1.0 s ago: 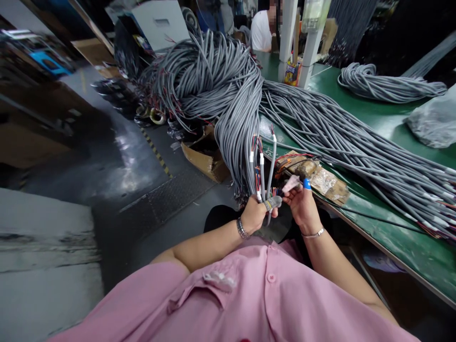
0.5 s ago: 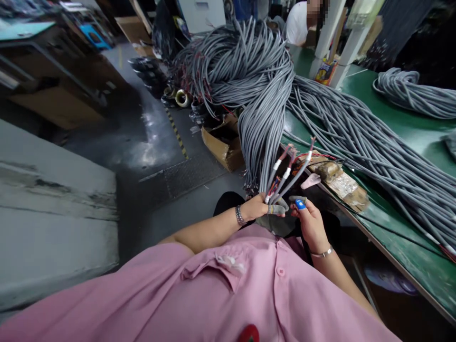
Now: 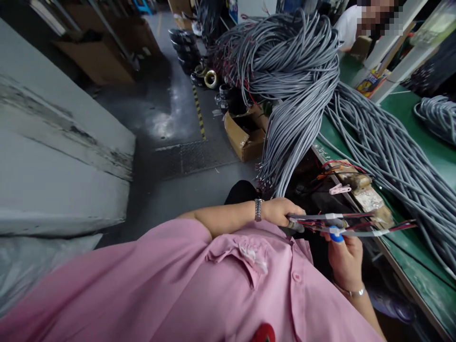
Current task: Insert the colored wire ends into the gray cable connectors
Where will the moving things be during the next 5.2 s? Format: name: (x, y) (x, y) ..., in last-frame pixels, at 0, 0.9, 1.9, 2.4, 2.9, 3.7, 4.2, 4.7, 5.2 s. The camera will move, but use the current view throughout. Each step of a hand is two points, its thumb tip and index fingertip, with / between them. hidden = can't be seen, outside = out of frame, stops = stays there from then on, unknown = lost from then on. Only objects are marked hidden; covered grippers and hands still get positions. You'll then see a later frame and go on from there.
bunch of gray cables with colored wire ends: (324, 223) (311, 171) (324, 191) (318, 188) (311, 178) (314, 184) (312, 183) stops
gray cable with white sleeve: (356, 234) (319, 211) hidden hidden hidden hidden hidden hidden hidden
left hand: (298, 233)/(300, 227) (326, 204)/(325, 201) (329, 223)/(317, 223) (333, 214)/(319, 216) (327, 202)/(316, 209) (327, 209)/(315, 213) (328, 207)/(316, 214) (326, 203)/(315, 211) (325, 203)/(314, 210)
right hand: (332, 233)/(327, 230) (299, 219)/(293, 217) (331, 216)/(326, 215) (331, 208)/(330, 212) (327, 208)/(324, 209) (326, 204)/(322, 203) (328, 203)/(322, 204) stops

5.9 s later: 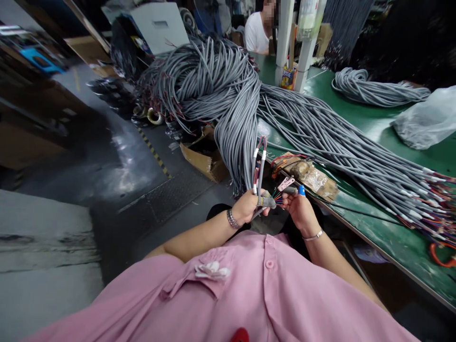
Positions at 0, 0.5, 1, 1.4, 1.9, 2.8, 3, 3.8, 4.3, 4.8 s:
left hand: (274, 202)/(271, 206) (279, 198)/(275, 202) (278, 200)/(275, 203) (276, 204)/(274, 206) (276, 199)/(273, 202) (277, 198)/(274, 200) (276, 202)/(273, 206) (278, 194)/(275, 203) (279, 198)/(275, 205) (279, 193)/(276, 200)
right hand: (301, 187)/(285, 192) (296, 178)/(284, 186) (295, 177)/(286, 185) (295, 178)/(284, 183) (294, 179)/(285, 183) (296, 177)/(285, 182) (296, 179)/(286, 183) (294, 179)/(283, 186) (299, 178)/(286, 183) (298, 180)/(285, 185)

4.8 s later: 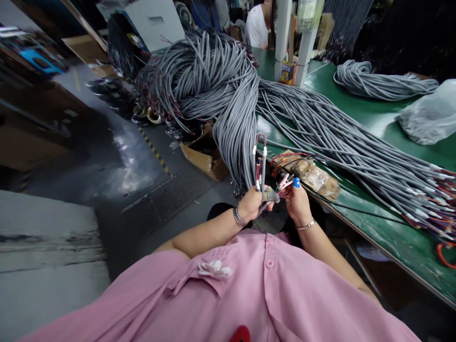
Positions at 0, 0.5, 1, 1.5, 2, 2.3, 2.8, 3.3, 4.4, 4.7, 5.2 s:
left hand: (278, 193)/(276, 200) (278, 194)/(274, 203) (276, 197)/(274, 205) (277, 193)/(275, 201) (275, 197)/(271, 204) (275, 192)/(274, 199) (275, 192)/(274, 200) (277, 192)/(273, 201) (275, 192)/(274, 199) (276, 193)/(274, 200) (275, 201)/(269, 210)
right hand: (298, 180)/(285, 184) (293, 175)/(283, 180) (299, 177)/(285, 181) (293, 177)/(285, 181) (295, 179)/(286, 182) (294, 179)/(286, 181) (292, 177)/(282, 178) (293, 177)/(285, 181) (293, 176)/(284, 180) (293, 175)/(285, 180) (288, 188)/(279, 195)

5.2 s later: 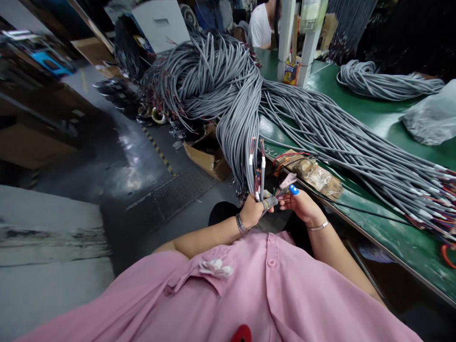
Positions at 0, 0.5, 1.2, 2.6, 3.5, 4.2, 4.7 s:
bunch of gray cables with colored wire ends: (258, 181) (268, 190) (260, 179) (258, 176) (267, 186) (262, 185) (261, 185)
left hand: (277, 199)/(271, 209) (281, 210)/(274, 218) (281, 196)/(276, 203) (280, 189)/(277, 198) (281, 207)/(276, 214) (279, 203)/(273, 212) (277, 206)/(274, 211)
right hand: (290, 187)/(281, 194) (281, 200)/(281, 203) (302, 175)/(288, 184) (296, 178)/(289, 182) (277, 200)/(277, 201) (280, 202)/(279, 203) (277, 199)/(276, 200)

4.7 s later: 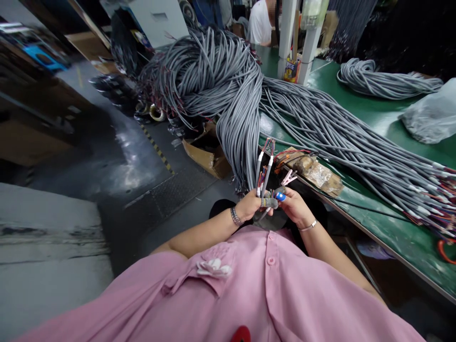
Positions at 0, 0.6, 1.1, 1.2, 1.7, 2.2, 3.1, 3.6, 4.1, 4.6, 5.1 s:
bunch of gray cables with colored wire ends: (262, 181) (260, 180) (259, 180) (259, 179) (254, 175) (261, 170) (257, 173) (260, 173) (254, 174) (255, 172) (258, 173)
left hand: (278, 202)/(275, 207) (278, 199)/(273, 205) (277, 195)/(274, 203) (276, 193)/(273, 202) (276, 192)/(273, 197) (280, 188)/(279, 196) (280, 190)/(276, 197) (281, 189)/(278, 198) (276, 188)/(272, 194) (278, 185)/(273, 193) (280, 186)/(273, 193)
right hand: (278, 195)/(277, 197) (278, 195)/(279, 198) (279, 196)/(281, 198) (279, 196)/(281, 198) (300, 181)/(288, 187) (298, 175)/(287, 180) (298, 175)/(289, 179) (296, 174)/(290, 178) (298, 174)/(289, 178) (299, 176)/(292, 183) (299, 173)/(289, 179)

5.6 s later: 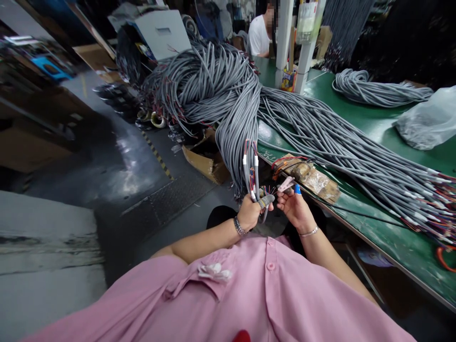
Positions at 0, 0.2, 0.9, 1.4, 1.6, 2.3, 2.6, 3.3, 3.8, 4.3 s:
bunch of gray cables with colored wire ends: (253, 181) (254, 179) (257, 181) (257, 184) (253, 188) (221, 207) (198, 206) (250, 194) stops
gray cable with white sleeve: (266, 211) (267, 211) (267, 213) (263, 225) (264, 225) (267, 221) (273, 224) hidden hidden hidden
left hand: (273, 195)/(269, 204) (275, 192)/(271, 203) (277, 195)/(272, 204) (275, 208)/(276, 199) (268, 215)/(272, 198) (246, 231)/(256, 220) (219, 209)/(235, 204) (268, 210)/(268, 213) (267, 211)/(260, 214) (266, 208)/(263, 215)
right hand: (297, 186)/(285, 190) (296, 181)/(285, 186) (299, 181)/(287, 185) (294, 194)/(289, 196) (284, 204)/(282, 202) (274, 217)/(268, 212) (276, 225)/(271, 217) (260, 227)/(261, 226) (262, 205)/(264, 203) (266, 204)/(267, 204)

